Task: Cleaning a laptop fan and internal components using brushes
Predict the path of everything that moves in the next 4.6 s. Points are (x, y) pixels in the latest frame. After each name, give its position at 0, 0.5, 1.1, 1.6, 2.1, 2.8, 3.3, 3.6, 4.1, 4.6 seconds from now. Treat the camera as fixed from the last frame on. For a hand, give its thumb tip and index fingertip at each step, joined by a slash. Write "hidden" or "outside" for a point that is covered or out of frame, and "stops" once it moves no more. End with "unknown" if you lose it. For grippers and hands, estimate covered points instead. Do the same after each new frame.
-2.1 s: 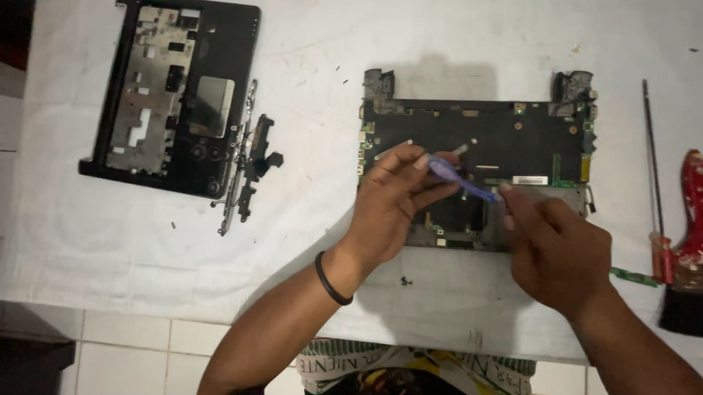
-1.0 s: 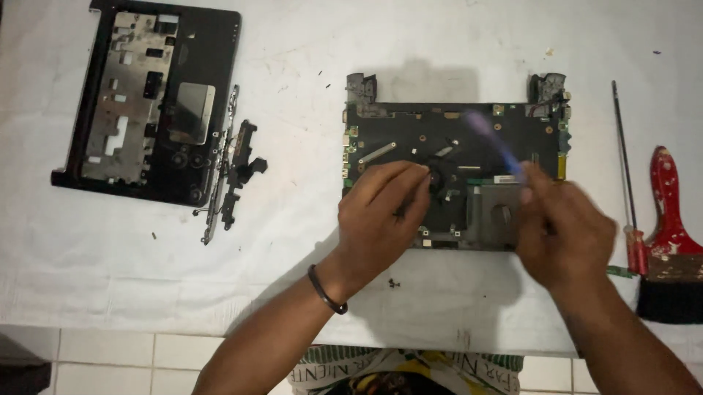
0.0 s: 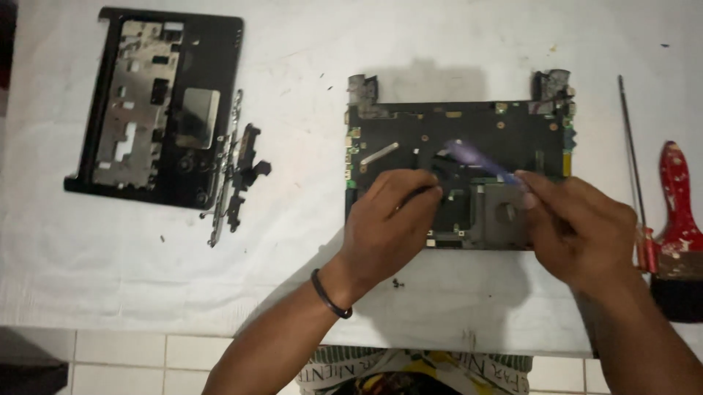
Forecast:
blue toothbrush: (501, 173) (537, 155) (531, 158) (525, 157) (528, 159) (529, 159) (520, 159) (514, 157) (511, 160) (509, 162)
black ring-shaped fan cover: (445, 173) (445, 172) (300, 204) (296, 223) stops
left hand: (437, 201)/(441, 190) (439, 198)/(442, 189) (277, 231)/(286, 229) (287, 259)/(293, 247) (418, 225)/(416, 200) (448, 190)/(430, 167) (449, 194)/(438, 163) (451, 197)/(437, 170) (451, 217)/(436, 143) (433, 207)/(437, 154)
right hand: (526, 204)/(515, 185) (537, 191)/(532, 169) (548, 187)/(542, 162) (542, 187)/(534, 166) (546, 185)/(541, 164) (549, 184)/(543, 162) (544, 182)/(536, 161) (538, 182)/(534, 159) (534, 184)/(532, 160) (532, 186)/(528, 162)

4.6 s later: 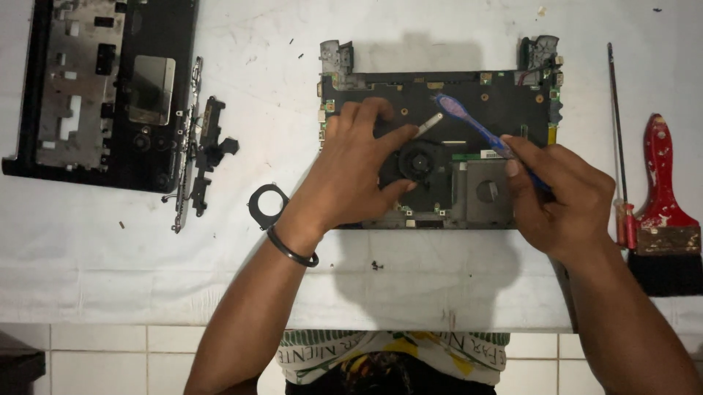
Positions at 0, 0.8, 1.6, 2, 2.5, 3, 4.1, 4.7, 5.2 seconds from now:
blue toothbrush: (490, 137) (505, 167) (511, 168) (509, 167) (502, 171) (477, 180) (476, 181) (473, 179) (467, 180)
black laptop cooling fan: (418, 162) (457, 180) (450, 183) (446, 182) (424, 140) (412, 168) (409, 161) (424, 169) (419, 165)
left hand: (410, 186)/(414, 129) (463, 214)/(454, 154) (464, 213)/(451, 155) (464, 211)/(450, 153) (429, 176)/(439, 117) (389, 146)/(449, 144) (381, 140)/(442, 156) (405, 190)/(391, 145) (389, 169)/(412, 179)
right hand: (513, 162)/(510, 136) (478, 209)/(487, 173) (494, 204)/(492, 184) (497, 202)/(494, 179) (511, 203)/(496, 172) (503, 203)/(488, 193) (485, 213)/(479, 208) (489, 208)/(481, 192) (493, 198)/(484, 186)

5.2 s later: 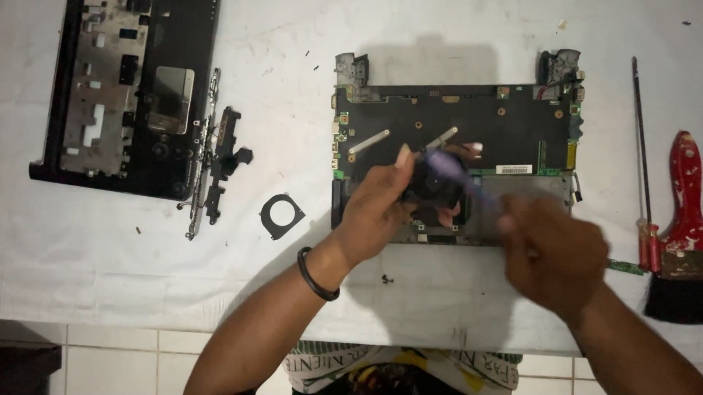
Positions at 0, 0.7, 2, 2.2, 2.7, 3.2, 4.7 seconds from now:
blue toothbrush: (483, 196) (477, 178) (468, 179) (456, 194) (456, 210) (451, 201) (465, 185)
black laptop cooling fan: (434, 180) (410, 153) (398, 135) (400, 133) (408, 138) (423, 152) (404, 137)
left hand: (403, 183)/(426, 194) (395, 157)/(410, 132) (362, 126)/(413, 110) (363, 124)/(415, 108) (370, 130)/(428, 115) (386, 141)/(444, 128) (373, 135)/(421, 107)
right hand: (510, 216)/(500, 203) (507, 207)/(502, 192) (490, 218)/(480, 202) (480, 224)/(470, 203) (479, 235)/(466, 210) (477, 232)/(468, 212) (485, 219)/(476, 210)

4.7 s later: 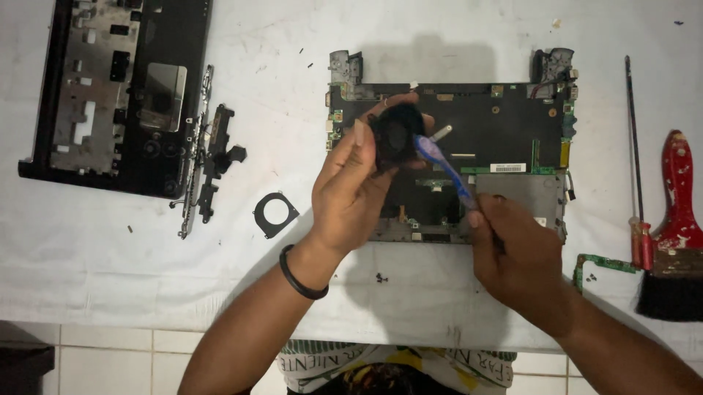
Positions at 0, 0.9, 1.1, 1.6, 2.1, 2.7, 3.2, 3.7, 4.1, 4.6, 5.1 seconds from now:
blue toothbrush: (459, 184) (445, 207) (451, 201) (461, 193) (465, 179) (471, 178) (468, 183) (465, 179) (460, 183) (467, 175) (459, 181)
black laptop cooling fan: (398, 135) (408, 143) (427, 154) (436, 160) (409, 143) (418, 156) (435, 177) (409, 146) (400, 135) (407, 135) (399, 133)
left hand: (366, 134)/(414, 105) (376, 140)/(425, 116) (389, 148)/(439, 128) (402, 158)/(443, 130) (383, 147)/(417, 113) (394, 145)/(446, 133) (401, 150)/(455, 152) (380, 141)/(412, 134) (377, 140)/(417, 119) (382, 137)/(408, 102) (366, 132)/(404, 110)
right hand: (480, 218)/(470, 209) (466, 235)/(458, 217) (473, 232)/(465, 214) (476, 227)/(468, 211) (483, 214)/(477, 200) (490, 208)/(486, 197) (492, 211)/(488, 197) (492, 213)/(487, 199) (487, 216)/(482, 202) (486, 213)/(475, 202) (476, 223)/(468, 219)

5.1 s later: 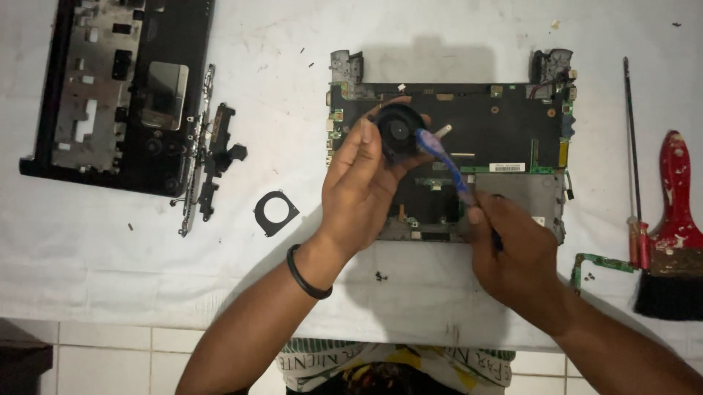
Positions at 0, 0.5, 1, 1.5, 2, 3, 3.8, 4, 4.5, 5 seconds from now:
blue toothbrush: (458, 180) (448, 193) (450, 191) (466, 175) (454, 192) (462, 193) (459, 186) (454, 200) (447, 204) (460, 199)
black laptop cooling fan: (399, 132) (423, 147) (422, 144) (419, 152) (429, 162) (420, 157) (421, 157) (422, 155) (420, 153) (411, 154)
left hand: (366, 130)/(404, 108) (391, 141)/(428, 122) (397, 144)/(433, 136) (395, 146)/(437, 140) (397, 136)/(444, 152) (386, 132)/(437, 144) (390, 126)/(442, 150) (392, 130)/(437, 147) (397, 136)/(435, 133) (402, 141)/(417, 128)
right hand: (474, 222)/(467, 217) (465, 226)/(456, 210) (467, 227)/(460, 210) (479, 210)/(470, 198) (471, 218)/(464, 200) (480, 213)/(482, 212) (474, 225)/(472, 210) (471, 230)/(461, 213) (476, 234)/(466, 208) (492, 222)/(479, 200)

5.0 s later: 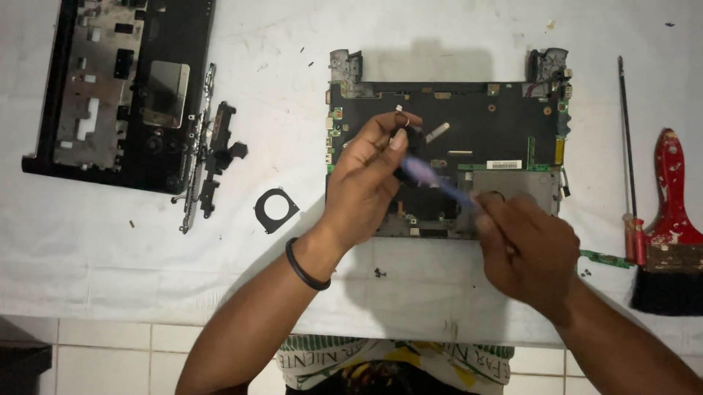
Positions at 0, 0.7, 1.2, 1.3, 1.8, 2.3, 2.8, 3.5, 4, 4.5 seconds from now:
blue toothbrush: (458, 195) (477, 179) (475, 161) (477, 160) (470, 168) (467, 170) (460, 189) (446, 196) (463, 176) (463, 175)
black laptop cooling fan: (410, 150) (410, 150) (420, 149) (424, 148) (433, 153) (428, 159) (425, 165) (400, 142) (418, 160) (417, 159)
left hand: (401, 137)/(415, 125) (401, 138)/(401, 126) (407, 150)/(401, 134) (409, 155)/(408, 131) (403, 149)/(411, 130) (397, 145)/(421, 128) (385, 133)/(430, 135) (364, 110)/(418, 122) (364, 113)/(413, 121) (375, 116)/(426, 133)
right hand: (489, 218)/(477, 196) (503, 201)/(496, 190) (498, 195)/(491, 187) (498, 197)/(492, 192) (486, 212)/(477, 196) (481, 211)/(477, 208) (471, 216)/(472, 204) (470, 219)/(465, 205) (479, 212)/(473, 199) (475, 212)/(471, 202)

